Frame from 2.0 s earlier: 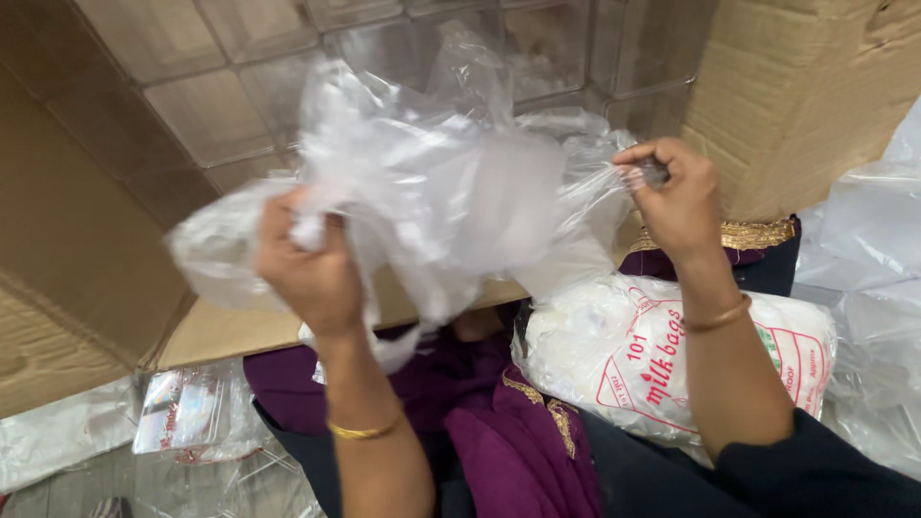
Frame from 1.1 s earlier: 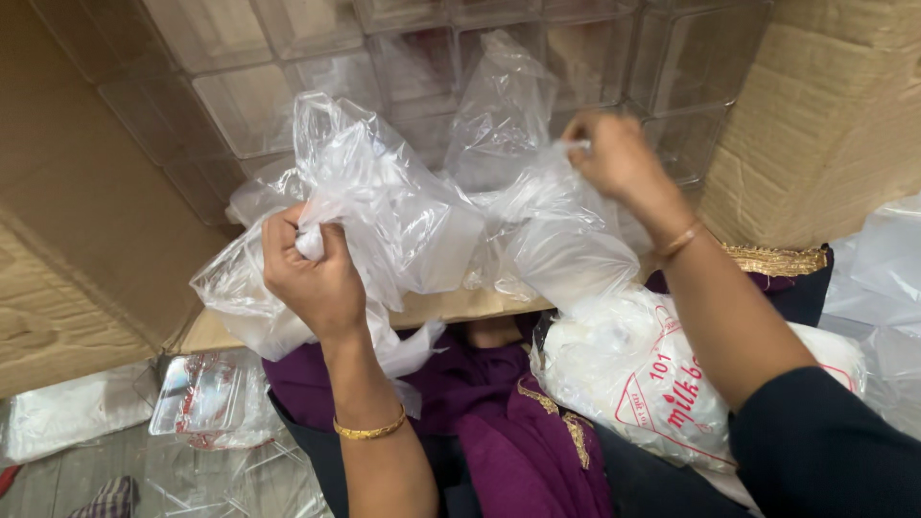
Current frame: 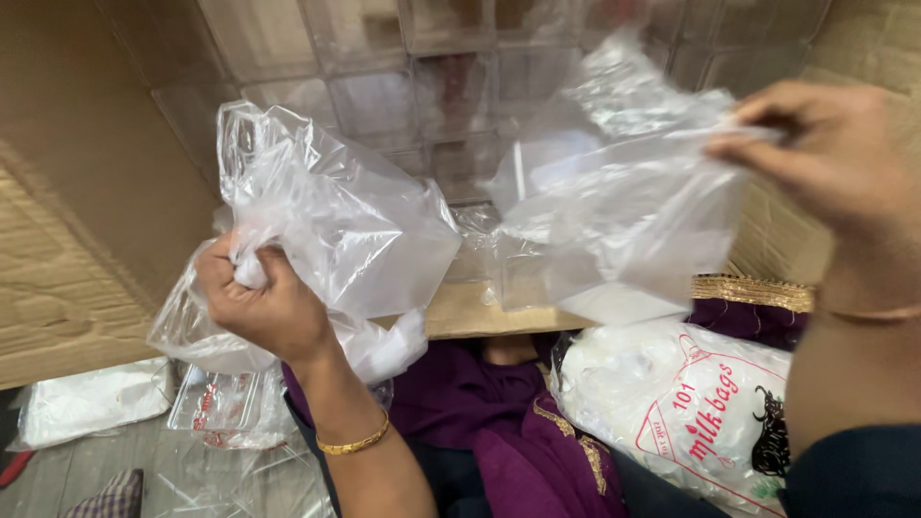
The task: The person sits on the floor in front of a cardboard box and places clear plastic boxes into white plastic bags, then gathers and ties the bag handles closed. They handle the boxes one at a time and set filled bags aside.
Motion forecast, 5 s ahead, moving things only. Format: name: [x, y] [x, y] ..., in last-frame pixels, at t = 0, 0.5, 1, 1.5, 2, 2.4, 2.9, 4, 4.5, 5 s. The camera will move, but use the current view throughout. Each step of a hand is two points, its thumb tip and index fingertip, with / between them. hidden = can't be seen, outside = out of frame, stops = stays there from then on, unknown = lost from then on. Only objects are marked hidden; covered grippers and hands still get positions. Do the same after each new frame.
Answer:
bunch of bagged clear boxes: [331, 237] [339, 238] [418, 253] [446, 247] [450, 243] [395, 194] [355, 210] [351, 247] [482, 270] [400, 262]
clear boxes in thin plastic bags: [619, 201] [635, 192] [580, 211] [576, 215] [581, 213] [454, 115] [408, 122] hidden hidden hidden
clear box in a thin plastic bag: [521, 266] [521, 266] [521, 266] [521, 266] [521, 266] [521, 266] [532, 247] [529, 253] [585, 278] [662, 263]
left hand: [262, 234]/[251, 239] [297, 230]/[277, 228] [439, 232]/[431, 216] [452, 223]/[445, 179] [442, 221]/[447, 191] [295, 161]/[290, 156] [245, 189]/[239, 177] [309, 207]/[296, 183] [446, 237]/[448, 205] [339, 230]/[330, 206]
right hand: [714, 147]/[726, 138] [717, 124]/[737, 112] [469, 183]/[465, 174] [452, 224]/[446, 175] [459, 233]/[426, 163] [594, 165]/[589, 135] [538, 224]/[539, 203] [509, 251]/[505, 231] [555, 225]/[558, 202] [745, 151]/[731, 141]

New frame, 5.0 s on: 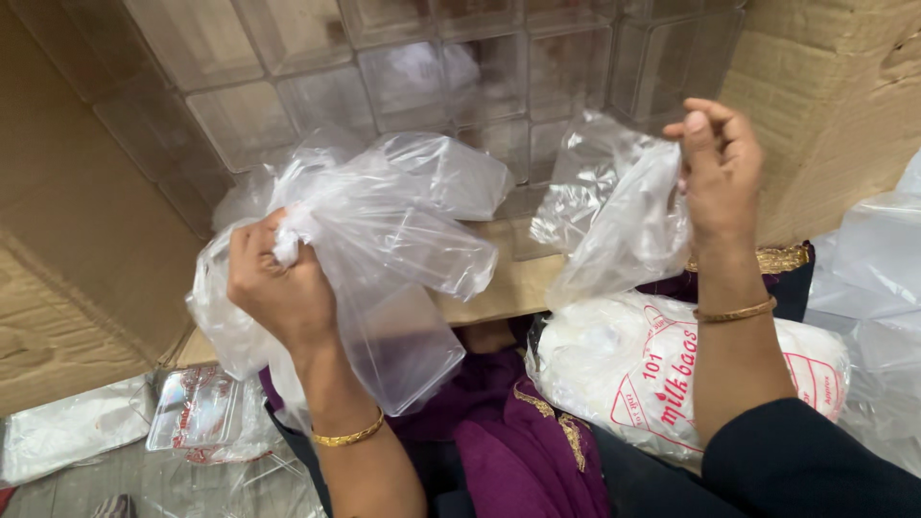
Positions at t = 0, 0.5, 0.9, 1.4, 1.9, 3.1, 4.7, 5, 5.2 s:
bunch of bagged clear boxes: [367, 259] [365, 263] [361, 263] [368, 254] [384, 261] [459, 259] hidden [892, 223] [888, 241]
stack of empty white plastic bags: hidden hidden hidden hidden hidden [390, 387] [621, 380] [628, 364] [614, 382]
clear box in a thin plastic bag: [626, 237] [627, 246] [620, 251] [643, 258] [598, 261] [504, 331] hidden hidden hidden
thin clear plastic bag: [583, 180] [619, 252] stops
left hand: [301, 233]/[289, 208] [308, 237]/[297, 210] [309, 217]/[297, 197] [323, 223]/[313, 200] [356, 221]/[352, 200] [420, 257]/[405, 212] [631, 299]/[633, 304] [795, 417]/[815, 403] [778, 409]/[803, 385]
right hand: [694, 120]/[682, 112] [634, 186]/[651, 138] [560, 216]/[554, 181] [665, 258]/[669, 181] [588, 300]/[588, 289] [475, 232]/[468, 208] unknown

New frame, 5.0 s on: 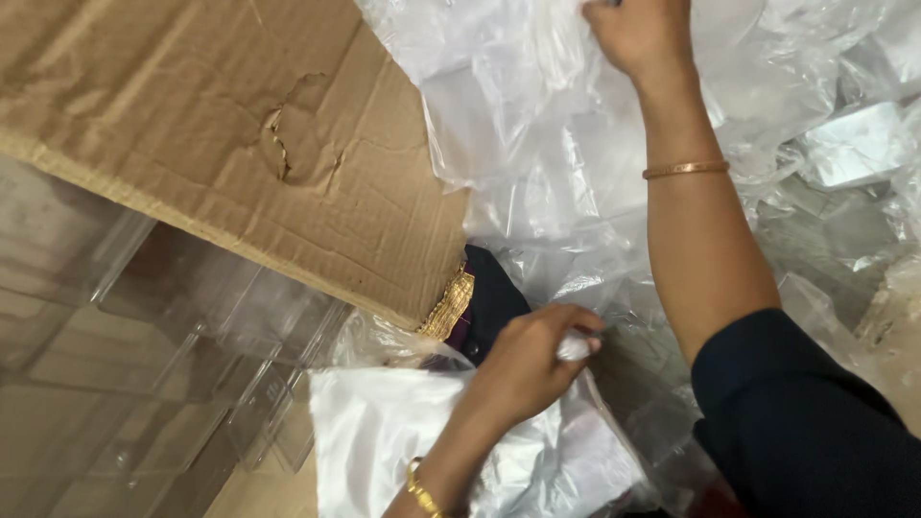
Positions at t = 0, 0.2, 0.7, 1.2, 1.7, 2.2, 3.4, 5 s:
bunch of bagged clear boxes: [547, 101] [554, 118] [574, 147] [574, 147] [574, 147] [536, 118] [491, 105] [432, 98]
stack of empty white plastic bags: [446, 439] [471, 429] [471, 441] [464, 424] [478, 396] [478, 377] [478, 350] [438, 300]
heap of bagged clear boxes: [806, 115] [806, 115] [806, 115] [806, 115] [806, 115] [768, 107] [727, 54] [745, 115]
left hand: [586, 352]/[592, 323] [589, 329]/[591, 288] [591, 332]/[592, 292] [596, 367]/[584, 360] [595, 333]/[592, 334] [578, 286]/[575, 288] [557, 257]/[552, 256] [593, 248]/[605, 234]
right hand: [590, 10]/outside [568, 40]/[594, 10] [719, 150]/[733, 111] [729, 271]/[744, 252] [678, 243]/[681, 228] [634, 194]/[632, 186] [591, 170]/[593, 167] outside

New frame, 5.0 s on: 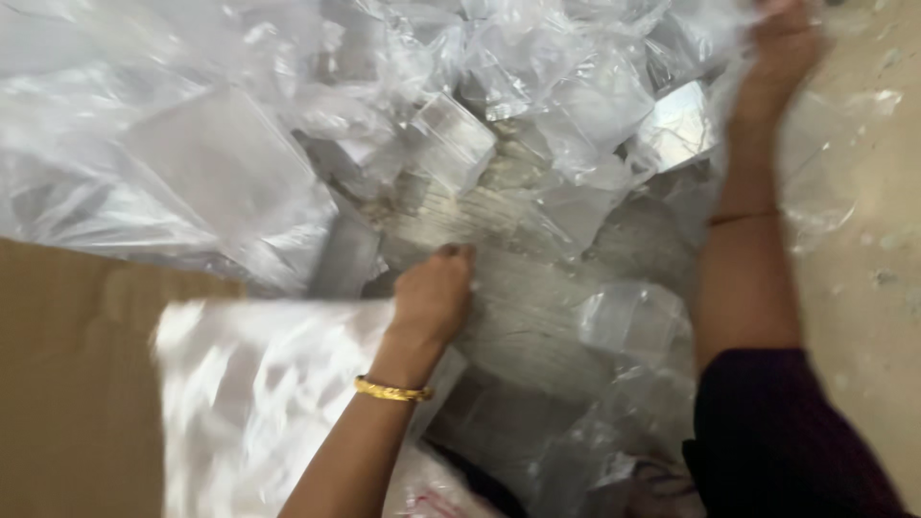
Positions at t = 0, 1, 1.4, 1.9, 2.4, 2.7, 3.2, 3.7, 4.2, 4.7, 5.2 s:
stack of empty white plastic bags: [281, 403] [450, 301] [445, 300] [431, 288] [423, 298] [395, 333] outside outside outside outside outside
printed milk bags packet: hidden [391, 457] [391, 457] [391, 457] [391, 457] [391, 457] [370, 492] outside outside stops
heap of bagged clear boxes: [576, 94] [560, 140] [513, 160] [503, 162] [464, 161] [361, 456] stops
left hand: [454, 279]/[465, 258] [572, 255]/[593, 224] [532, 245]/[546, 210] [451, 243]/[471, 192] [404, 262]/[426, 207] [409, 292]/[414, 249] outside outside outside outside outside
right hand: [774, 3]/outside [728, 48]/[751, 24] [660, 48]/[675, 23] [520, 68]/[542, 32] [453, 109]/[485, 52] [430, 238]/[452, 178] [405, 457]/[367, 323] [355, 472]/[307, 491] outside outside outside

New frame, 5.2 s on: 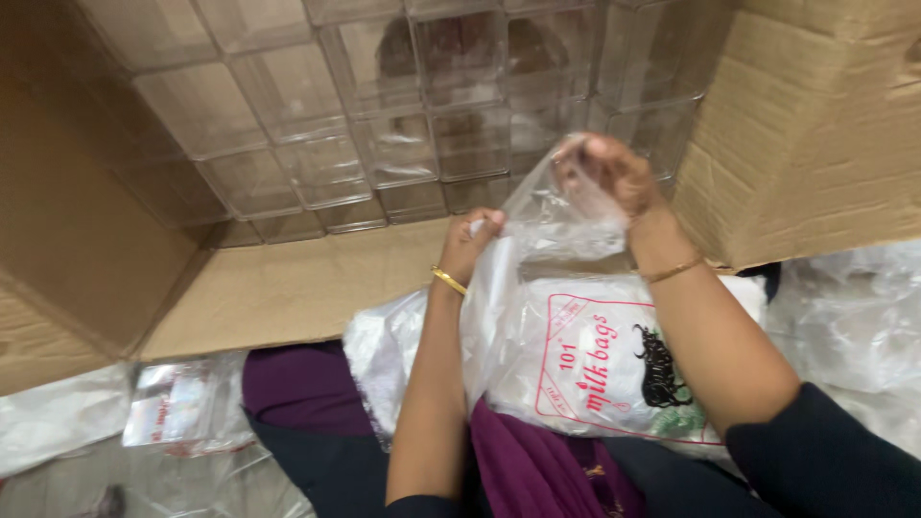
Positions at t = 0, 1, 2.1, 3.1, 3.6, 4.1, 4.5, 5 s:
stack of empty white plastic bags: [489, 309] [485, 318] [461, 301] [468, 318] [485, 331] [463, 305] [484, 307] [495, 314]
thin clear plastic bag: [561, 209] [537, 236] [516, 229] [484, 232] [557, 300] [859, 344] [841, 303] [841, 303]
clear plastic box: [554, 216] [540, 243] [522, 246] [486, 247] [564, 307] [851, 336] [844, 307] [844, 307]
left hand: [502, 213]/[507, 221] [483, 221]/[475, 222] [458, 202]/[452, 172] [490, 236]/[486, 231] [485, 216]/[482, 225] [450, 179]/[451, 183] [511, 166]/[513, 177] [528, 208]/[527, 204]
right hand: [590, 151]/[566, 157] [579, 214]/[571, 187] [537, 179]/[522, 165] [519, 185]/[492, 185] [566, 240]/[534, 243] [880, 325]/[878, 315] [650, 254]/[645, 214] [569, 231]/[565, 224]

